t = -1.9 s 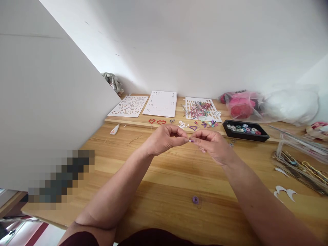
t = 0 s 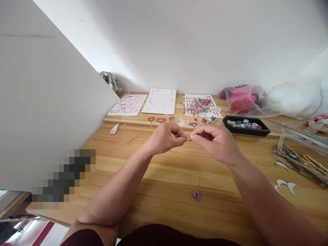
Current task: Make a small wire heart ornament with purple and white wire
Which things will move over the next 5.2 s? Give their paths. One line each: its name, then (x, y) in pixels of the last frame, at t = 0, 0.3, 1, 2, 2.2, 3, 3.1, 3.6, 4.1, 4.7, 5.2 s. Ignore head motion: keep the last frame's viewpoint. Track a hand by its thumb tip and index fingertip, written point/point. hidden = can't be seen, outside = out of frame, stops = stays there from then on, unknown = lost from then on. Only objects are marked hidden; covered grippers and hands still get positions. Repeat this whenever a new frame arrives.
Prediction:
thin wire piece wrapped in purple thread: (190, 140) (190, 139) (191, 141) (188, 135) (186, 132) (185, 131) (187, 135) (188, 132) (192, 142) (190, 141) (186, 131)
left hand: (186, 140)/(184, 141) (190, 139)/(186, 140) (189, 140)/(186, 141) (187, 133)/(183, 135) (183, 133)/(181, 134) (183, 132)/(180, 133) (183, 134)/(182, 136) (187, 131)/(182, 133) (190, 141)/(187, 142) (187, 140)/(186, 142) (184, 132)/(181, 133)

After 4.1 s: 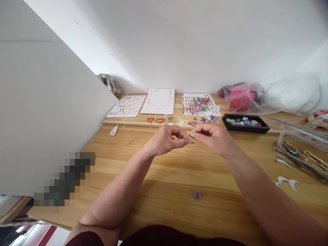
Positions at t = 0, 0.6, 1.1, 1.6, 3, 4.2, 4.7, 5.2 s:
thin wire piece wrapped in purple thread: (191, 142) (189, 141) (185, 131) (189, 137) (186, 135) (187, 132) (191, 142) (186, 134)
left hand: (189, 141)/(186, 142) (186, 140)/(185, 142) (183, 132)/(180, 133) (189, 137)/(185, 138) (183, 135)/(182, 137) (186, 132)/(182, 134) (189, 141)/(186, 142) (184, 134)/(181, 136)

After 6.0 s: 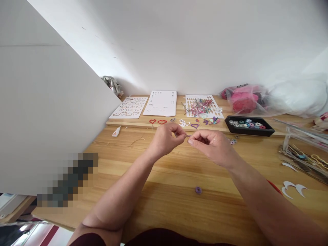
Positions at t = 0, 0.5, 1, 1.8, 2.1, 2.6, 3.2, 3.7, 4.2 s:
thin wire piece wrapped in purple thread: (188, 136) (191, 135) (194, 143) (193, 142) (194, 136) (190, 137) (191, 131) stops
small purple thread bobbin: (198, 190) (199, 188) (200, 185) (200, 185) (200, 185) (200, 185) (198, 182) stops
left hand: (185, 136)/(184, 138) (191, 134)/(186, 136) (191, 141)/(189, 143) (191, 140)/(190, 144) (192, 135)/(189, 137) (188, 136)/(189, 140) (192, 130)/(188, 133) (194, 132)/(190, 133) (191, 133)/(188, 135)
right hand: (189, 141)/(191, 145) (189, 137)/(191, 140) (194, 136)/(195, 141) (193, 137)/(196, 141) (193, 135)/(195, 138) (192, 139)/(195, 142) (191, 134)/(192, 134) (192, 132)/(195, 134) (192, 132)/(194, 134)

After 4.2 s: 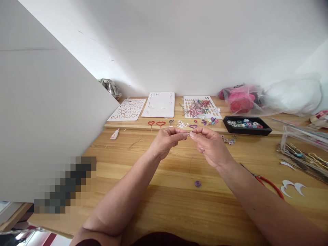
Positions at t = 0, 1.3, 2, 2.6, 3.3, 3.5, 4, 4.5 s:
thin wire piece wrapped in purple thread: (189, 133) (187, 135) (192, 142) (191, 144) (187, 138) (191, 145) (186, 134) (191, 139)
small purple thread bobbin: (197, 184) (197, 180) (196, 177) (196, 175) (196, 176) (197, 173) (196, 173) (198, 163)
left hand: (189, 134)/(186, 137) (187, 135)/(182, 137) (191, 141)/(187, 143) (188, 142)/(185, 144) (184, 138)/(183, 139) (188, 143)/(186, 144) (184, 135)/(181, 136) (190, 139)/(186, 140)
right hand: (190, 133)/(192, 135) (186, 140)/(188, 142) (190, 136)/(192, 139) (190, 138)/(191, 141) (189, 139)/(190, 142) (191, 136)/(192, 139) (187, 141)/(189, 144) (189, 136)/(191, 139)

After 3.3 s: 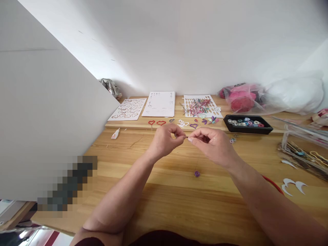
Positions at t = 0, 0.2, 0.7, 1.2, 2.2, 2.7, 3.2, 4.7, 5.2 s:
thin wire piece wrapped in purple thread: (188, 137) (192, 143) (187, 133) (191, 138) (189, 134) (192, 144) (188, 133) (192, 136) (189, 138)
small purple thread bobbin: (197, 174) (197, 172) (197, 171) (199, 162) (200, 162) (200, 161) (197, 164) stops
left hand: (184, 137)/(183, 139) (189, 142)/(187, 143) (184, 134)/(182, 135) (191, 138)/(186, 139) (188, 132)/(184, 135) (190, 141)/(187, 143) (187, 132)/(184, 134) (192, 136)/(187, 138) (186, 137)/(185, 139)

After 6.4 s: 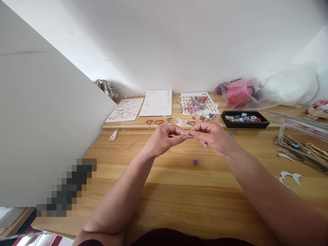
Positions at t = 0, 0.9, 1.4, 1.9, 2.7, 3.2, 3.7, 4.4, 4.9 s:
thin wire piece wrapped in purple thread: (190, 137) (191, 138) (184, 134) (191, 137) (190, 141) (188, 130) (189, 131) (187, 133) (186, 131)
left hand: (189, 136)/(186, 138) (189, 136)/(186, 138) (181, 131)/(181, 133) (189, 135)/(187, 137) (189, 138)/(188, 141) (189, 129)/(184, 133) (190, 131)/(187, 133) (188, 132)/(185, 134) (187, 129)/(183, 134)
right hand: (189, 132)/(191, 136) (189, 133)/(191, 135) (185, 138)/(188, 142) (190, 132)/(193, 135) (190, 137)/(194, 141) (188, 132)/(190, 133) (189, 129)/(192, 132) stops

